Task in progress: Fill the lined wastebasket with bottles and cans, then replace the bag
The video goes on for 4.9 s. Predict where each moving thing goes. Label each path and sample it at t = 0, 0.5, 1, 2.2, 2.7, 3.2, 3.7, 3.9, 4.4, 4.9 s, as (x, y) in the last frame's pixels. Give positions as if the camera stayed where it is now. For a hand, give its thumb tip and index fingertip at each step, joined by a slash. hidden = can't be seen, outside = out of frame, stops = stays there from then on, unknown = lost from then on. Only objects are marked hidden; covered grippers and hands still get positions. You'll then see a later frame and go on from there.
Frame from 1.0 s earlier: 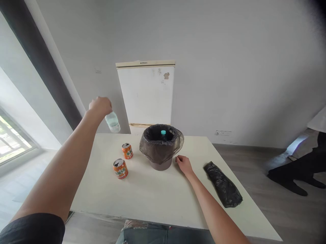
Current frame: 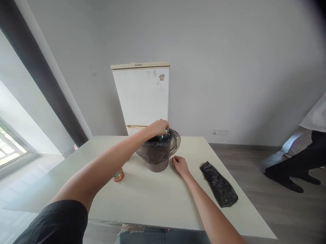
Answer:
orange soda can: (118, 174) (118, 174) (118, 174) (144, 128) (151, 139) hidden hidden hidden hidden hidden
orange soda can: (123, 155) (123, 155) (123, 155) (123, 155) (123, 155) (123, 155) (123, 155) (123, 155) (123, 155) (140, 128)
left hand: (165, 134)/(168, 133) (161, 141)/(166, 139) (145, 126)/(144, 124) (143, 127)/(140, 121) (152, 144)/(154, 140) unknown

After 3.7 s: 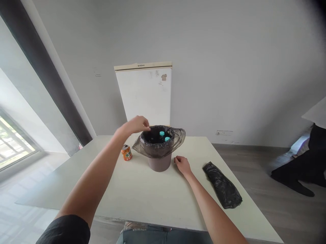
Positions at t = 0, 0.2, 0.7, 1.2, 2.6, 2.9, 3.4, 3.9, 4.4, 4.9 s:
orange soda can: (127, 153) (127, 153) (125, 154) (139, 128) (153, 137) (153, 137) (149, 136) stops
translucent dark bin liner: (160, 144) (160, 144) (160, 144) (160, 144) (160, 144) (160, 144) (160, 144) (156, 144) (154, 142) (153, 143)
left hand: (149, 130)/(147, 128) (126, 130)/(125, 127) (129, 153)/(127, 146) (143, 126)/(137, 119) (154, 140)/(155, 131) (153, 138)/(154, 131) (127, 136)/(129, 134) (137, 150)/(135, 138) (126, 136)/(127, 135) (132, 145)/(125, 133)
right hand: (176, 159)/(176, 164) (176, 159)/(176, 164) (176, 159)/(176, 164) (176, 159)/(176, 164) (176, 159)/(176, 164) (176, 159)/(176, 164) (176, 159)/(176, 163) (176, 158)/(175, 164) (176, 158)/(176, 164) (178, 155)/(178, 151)

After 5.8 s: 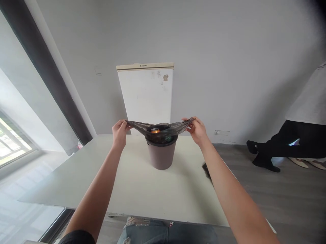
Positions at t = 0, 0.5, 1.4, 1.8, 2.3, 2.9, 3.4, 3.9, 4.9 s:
left hand: (127, 121)/(129, 123) (127, 123)/(127, 123) (140, 126)/(141, 122) (121, 131)/(134, 124) (134, 132)/(135, 130) (131, 134)/(134, 133) (143, 118)/(149, 120) (163, 125)/(164, 123) (161, 123)/(163, 123)
right hand: (190, 119)/(191, 123) (194, 121)/(193, 122) (175, 123)/(176, 122) (192, 125)/(192, 119) (187, 126)/(185, 126) (185, 120)/(188, 124) (175, 122)/(177, 122) (164, 123)/(167, 123) (163, 130)/(163, 133)

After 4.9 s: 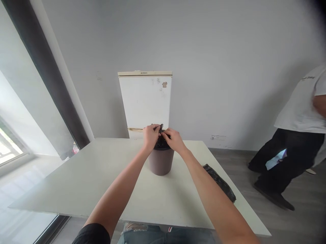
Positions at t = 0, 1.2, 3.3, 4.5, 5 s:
translucent dark bin liner: (161, 139) (161, 139) (150, 137) (97, 162) (97, 164)
left hand: (160, 127)/(162, 127) (153, 128)/(154, 129) (151, 110)/(152, 115) (109, 142)/(108, 143) (120, 148)/(117, 146)
right hand: (163, 134)/(163, 137) (172, 132)/(173, 138) (140, 109)/(143, 113) (169, 160)/(164, 158) (169, 161)/(163, 157)

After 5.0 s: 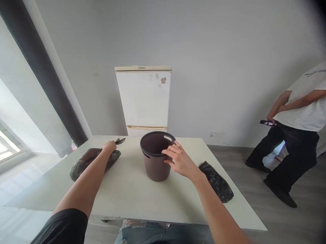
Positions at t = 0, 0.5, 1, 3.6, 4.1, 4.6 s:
black plastic garbage bag: (217, 182) (217, 182) (214, 180) (181, 233) (183, 227) (182, 226)
left hand: (118, 145)/(115, 143) (123, 145)/(121, 138) (142, 174)/(147, 174) (152, 233)/(155, 226) (134, 202)/(137, 204) (109, 151)/(109, 149)
right hand: (167, 159)/(161, 154) (172, 160)/(170, 145) (209, 176)/(210, 174) (215, 242)/(215, 236) (233, 230)/(236, 231) (222, 237)/(223, 228)

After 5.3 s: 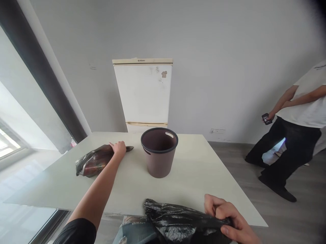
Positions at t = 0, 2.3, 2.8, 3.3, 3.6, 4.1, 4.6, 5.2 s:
translucent dark bin liner: (97, 161) (179, 141) (180, 143) (186, 145) (186, 144) (186, 144) (186, 144) hidden
black plastic garbage bag: (182, 224) (193, 189) (199, 194) (203, 210) (204, 203) (191, 189) (166, 172) (174, 172)
left hand: (125, 147)/(123, 147) (147, 141)/(147, 140) (145, 149)/(146, 149) (146, 147)/(146, 147) (137, 145)/(139, 146) (135, 156)/(139, 154) (147, 162)/(151, 162) (175, 187)/(162, 170)
right hand: (220, 225)/(223, 231) (180, 145)/(182, 137) (197, 150)/(196, 151) (208, 160)/(209, 157) (202, 147)/(202, 142) (187, 132)/(184, 136) (190, 141)/(181, 140) (181, 135)/(186, 143)

